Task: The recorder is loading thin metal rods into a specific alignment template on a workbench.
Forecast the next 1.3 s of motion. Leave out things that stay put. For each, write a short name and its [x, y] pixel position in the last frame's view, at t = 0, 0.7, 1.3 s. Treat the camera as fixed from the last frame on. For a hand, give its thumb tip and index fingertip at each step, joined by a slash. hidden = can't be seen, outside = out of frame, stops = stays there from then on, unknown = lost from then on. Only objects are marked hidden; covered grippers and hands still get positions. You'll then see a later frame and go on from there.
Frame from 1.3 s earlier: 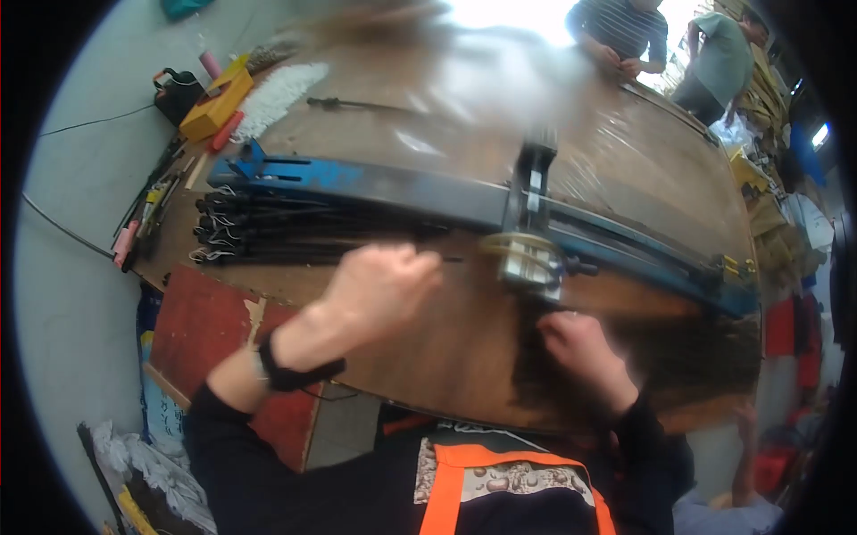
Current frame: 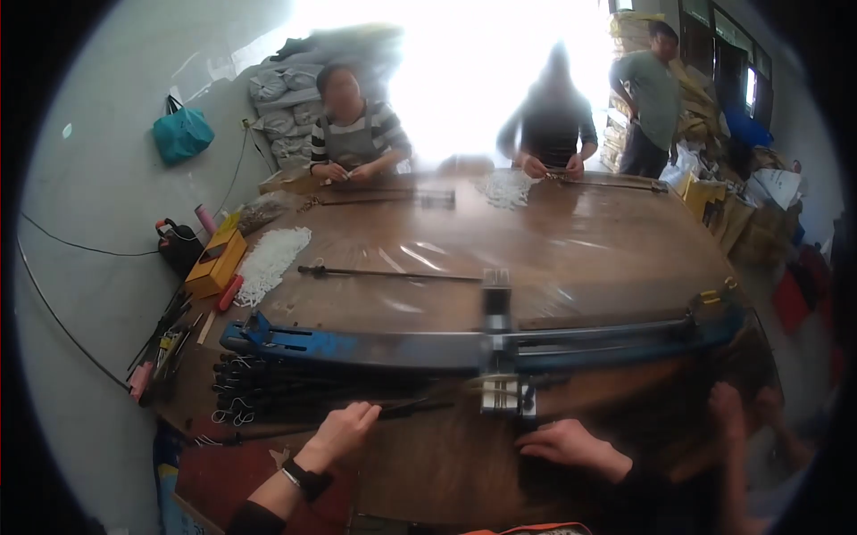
thin black rod with white cord loop: [328, 424] [364, 454] [383, 461]
left hand: [370, 425]/[386, 405] [404, 456]/[432, 436] [449, 466]/[466, 448]
right hand: [524, 453]/[518, 443] [554, 426]/[549, 419] [542, 451]/[539, 437]

